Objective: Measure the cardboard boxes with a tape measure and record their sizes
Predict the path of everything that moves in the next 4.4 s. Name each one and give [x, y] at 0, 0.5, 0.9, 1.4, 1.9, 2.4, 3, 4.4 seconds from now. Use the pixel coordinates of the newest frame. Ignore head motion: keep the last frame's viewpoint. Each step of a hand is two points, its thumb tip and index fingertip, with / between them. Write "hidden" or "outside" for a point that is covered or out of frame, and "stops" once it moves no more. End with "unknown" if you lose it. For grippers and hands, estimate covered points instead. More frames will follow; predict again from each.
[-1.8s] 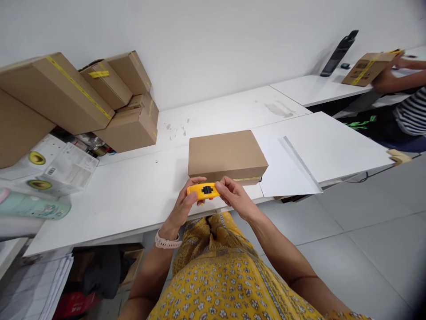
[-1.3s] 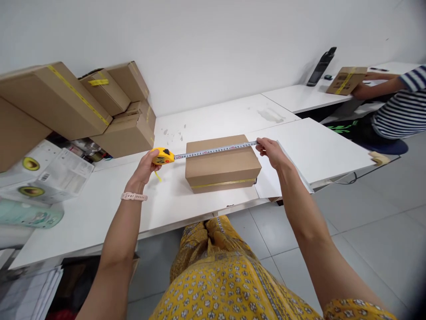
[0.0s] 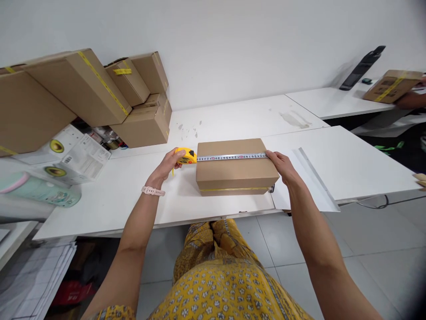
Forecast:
yellow tape measure: [186, 156] [186, 159] [185, 159] [185, 158] [185, 158] [185, 159] [247, 220] [189, 197]
left hand: [186, 151]/[185, 156] [185, 153]/[185, 158] [186, 153]/[186, 158] [186, 153]/[186, 158] [186, 153]/[187, 157] [187, 154]/[185, 159] [258, 223]/[257, 208] [193, 197]/[190, 185]
right hand: [265, 151]/[269, 160] [264, 151]/[267, 160] [265, 150]/[266, 160] [264, 150]/[266, 160] [264, 150]/[265, 160] [264, 151]/[267, 161] [240, 132]/[246, 139] [267, 173]/[261, 163]

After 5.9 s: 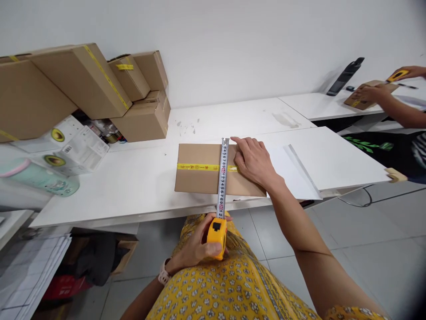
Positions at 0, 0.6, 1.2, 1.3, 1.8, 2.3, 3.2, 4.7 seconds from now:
brown cardboard box with yellow tape: [220, 169] [221, 168] [221, 168] [221, 168] [220, 168] [204, 170] [198, 151] [198, 151]
yellow tape measure: [216, 237] [220, 243] [220, 244] [220, 243] [220, 241] [181, 217] [214, 229] [187, 143]
black and clear pen: [265, 171] [265, 171] [265, 171] [265, 171] [265, 171] [265, 171] [265, 171] [246, 182]
left hand: [224, 247]/[228, 221] [227, 258]/[231, 228] [227, 259]/[231, 227] [227, 259]/[232, 227] [225, 257]/[230, 227] [187, 224]/[182, 199] [212, 250]/[222, 218] [199, 150]/[187, 134]
right hand: [241, 152]/[232, 140] [239, 152]/[227, 142] [239, 152]/[226, 142] [238, 152]/[226, 142] [240, 151]/[228, 138] [213, 182]/[213, 170] [286, 159]/[280, 158] [247, 188]/[247, 186]

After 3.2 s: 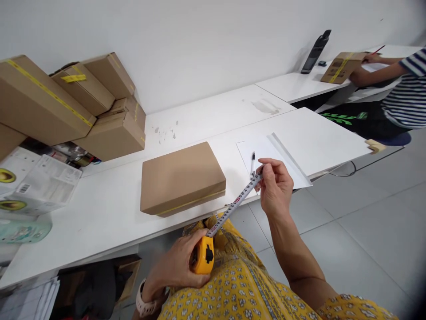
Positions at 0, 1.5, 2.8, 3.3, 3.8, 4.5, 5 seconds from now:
brown cardboard box with yellow tape: [182, 178] [182, 178] [182, 178] [182, 178] [170, 164] [208, 175] [217, 169]
yellow tape measure: [204, 254] [163, 156] [166, 159] [133, 187] [135, 192] stops
white sheet of paper: [270, 160] [270, 160] [250, 194] [231, 159] [187, 157] [225, 198] [227, 197]
black and clear pen: [253, 164] [236, 183] [278, 178] [270, 140] [210, 134] [253, 166] [260, 132]
left hand: [206, 277]/[213, 234] [176, 162]/[159, 148] [173, 159]/[161, 146] [136, 185]/[127, 180] [135, 150]/[138, 146] [172, 164]/[166, 155] [222, 196]/[220, 167]
right hand: [266, 163]/[260, 160] [236, 189]/[236, 187] [267, 184]/[270, 184] [251, 147]/[265, 147] [205, 145]/[205, 141] [235, 178]/[249, 177] [247, 124]/[241, 137]

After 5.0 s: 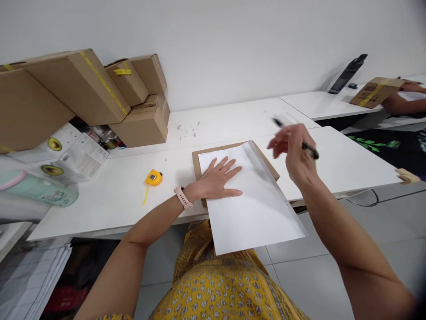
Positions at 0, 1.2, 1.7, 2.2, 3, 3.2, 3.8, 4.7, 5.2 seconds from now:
black and clear pen: [296, 138] [233, 135] stops
left hand: [242, 194]/[241, 168] [240, 199]/[234, 171] [233, 175]/[225, 162] stops
right hand: [286, 128]/[273, 140] [212, 141]/[219, 148] [215, 147]/[221, 148] [213, 148]/[220, 150] [214, 149]/[221, 150] stops

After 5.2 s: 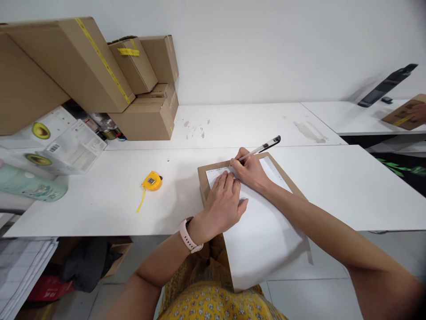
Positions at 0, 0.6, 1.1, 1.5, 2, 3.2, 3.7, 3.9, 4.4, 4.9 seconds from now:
white sheet of paper: [259, 219] [259, 219] [259, 219] [259, 219] [259, 219] [259, 219] [285, 233] [308, 227] [369, 210] [340, 283]
black and clear pen: [256, 151] [256, 151] [257, 150] [257, 150] [258, 149] [335, 172] [365, 267] [373, 249] [384, 221] [298, 195]
left hand: [247, 198]/[239, 181] [247, 199]/[238, 181] [247, 198]/[239, 181] [247, 198]/[238, 181] [247, 198]/[238, 181] [244, 197]/[238, 182] [233, 197]/[229, 176] [196, 203]/[188, 186] [200, 214]/[185, 188] [214, 211]/[209, 188]
right hand: [232, 162]/[238, 164] [232, 164]/[238, 164] [234, 161]/[240, 163] [233, 162]/[239, 163] [235, 162]/[241, 163] [307, 150]/[300, 159] [323, 222]/[345, 235] unknown

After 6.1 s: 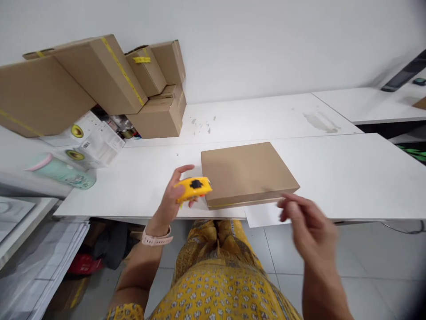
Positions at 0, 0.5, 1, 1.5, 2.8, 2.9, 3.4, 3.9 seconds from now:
yellow tape measure: [193, 188] [225, 209] [169, 176] [175, 174] [246, 270] [275, 258] [278, 252] [274, 250]
left hand: [185, 184]/[192, 169] [221, 207]/[226, 183] [168, 167]/[175, 166] [176, 165]/[183, 166] [257, 294]/[261, 243] [291, 277]/[277, 237] [298, 263]/[277, 233] [296, 260]/[277, 231]
right hand: [278, 207]/[267, 196] [244, 198]/[248, 213] [297, 150]/[302, 158] [273, 157]/[279, 166] [258, 135]/[258, 141] [239, 140]/[241, 145] [232, 147]/[238, 153] [232, 144]/[235, 151]

